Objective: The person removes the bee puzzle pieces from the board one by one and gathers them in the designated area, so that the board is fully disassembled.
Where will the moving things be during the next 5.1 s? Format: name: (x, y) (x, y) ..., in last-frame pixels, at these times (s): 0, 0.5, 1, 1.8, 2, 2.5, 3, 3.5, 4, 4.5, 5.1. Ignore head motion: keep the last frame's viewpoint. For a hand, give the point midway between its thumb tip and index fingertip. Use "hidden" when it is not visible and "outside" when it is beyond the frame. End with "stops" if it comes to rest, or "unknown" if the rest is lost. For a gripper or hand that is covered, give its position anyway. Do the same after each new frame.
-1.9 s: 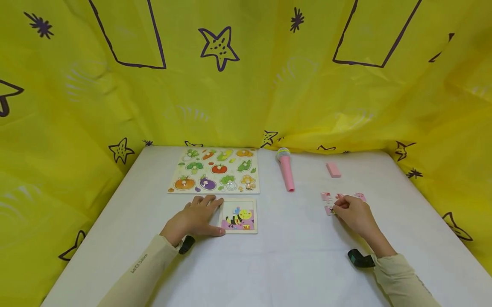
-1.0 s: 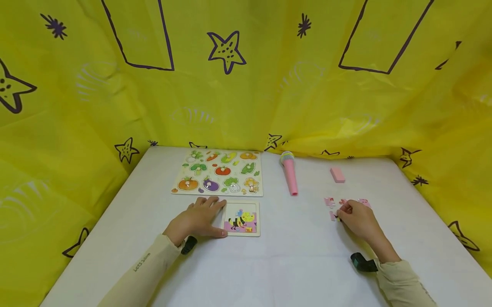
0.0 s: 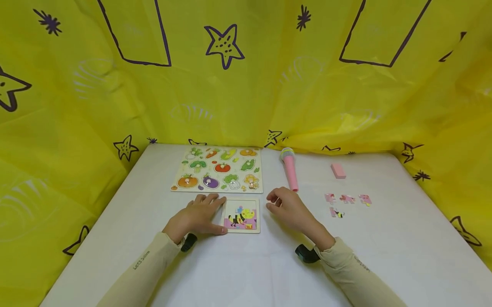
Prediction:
puzzle piece with blue bee wings: (241, 214) (241, 214) (241, 214) (241, 213) (241, 214) (242, 212) (240, 215) (249, 212) (277, 211) (306, 209) (333, 208)
right hand: (272, 204) (246, 213) (241, 217) (241, 217) (240, 217) (240, 215) (240, 213) (253, 207) (283, 208) (313, 206) (341, 205)

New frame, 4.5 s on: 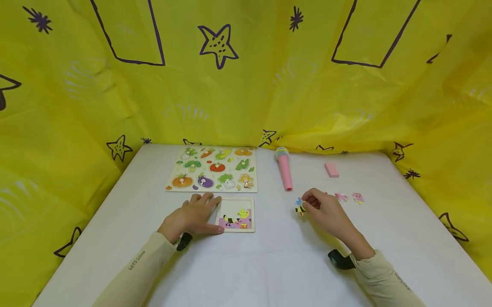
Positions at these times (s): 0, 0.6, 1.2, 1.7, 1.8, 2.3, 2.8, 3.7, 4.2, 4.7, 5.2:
puzzle piece with blue bee wings: (300, 207) (326, 206) (346, 209) (350, 210) (350, 211) (346, 210) stops
right hand: (306, 204) (334, 203) (352, 206) (358, 208) (358, 208) (353, 209) (352, 209) (337, 199) (288, 201) (255, 210) (243, 217)

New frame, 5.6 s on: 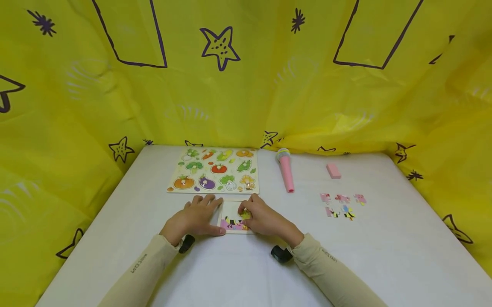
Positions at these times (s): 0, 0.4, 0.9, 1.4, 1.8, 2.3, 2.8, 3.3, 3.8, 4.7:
puzzle piece with yellow bee face: (246, 215) (245, 216) (244, 215) (250, 211) (267, 204) (298, 198) (319, 199) (343, 199) (362, 205) (364, 213)
right hand: (245, 220) (245, 221) (247, 216) (254, 209) (272, 204) (301, 197) (324, 198) (350, 197) (369, 203) (372, 209)

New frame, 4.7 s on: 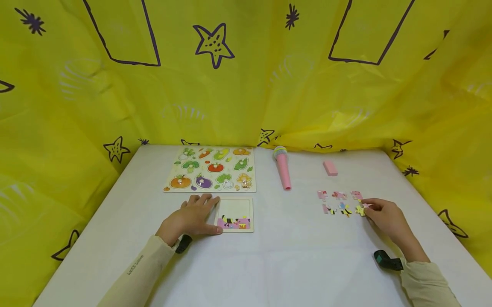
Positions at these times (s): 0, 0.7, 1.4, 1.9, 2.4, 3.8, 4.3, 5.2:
right hand: (368, 206) (371, 209) (360, 199) (304, 196) (253, 206) (228, 223) (227, 222) (228, 218)

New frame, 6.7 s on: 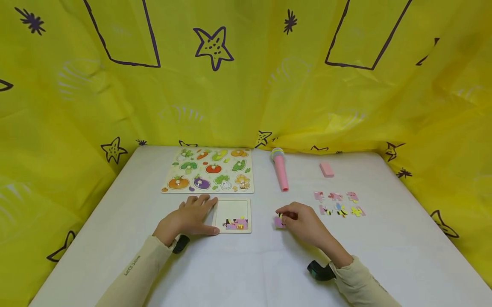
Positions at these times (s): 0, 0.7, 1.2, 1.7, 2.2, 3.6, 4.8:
pink corner puzzle piece with bee stripe: (279, 222) (304, 221) (320, 221) (328, 219) (330, 222) stops
right hand: (285, 217) (307, 216) (325, 216) (333, 215) (334, 219) (282, 212) (232, 224)

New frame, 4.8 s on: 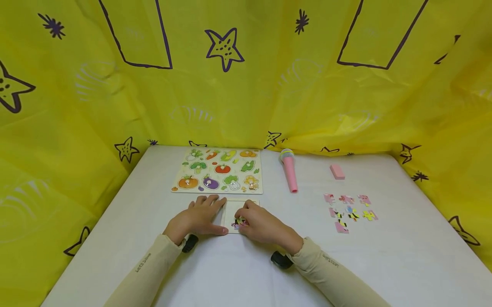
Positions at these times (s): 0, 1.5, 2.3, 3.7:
pink puzzle piece with bee legs: (238, 224) (242, 220) (292, 220) (360, 226)
right hand: (241, 225) (246, 220) (298, 220) (367, 223)

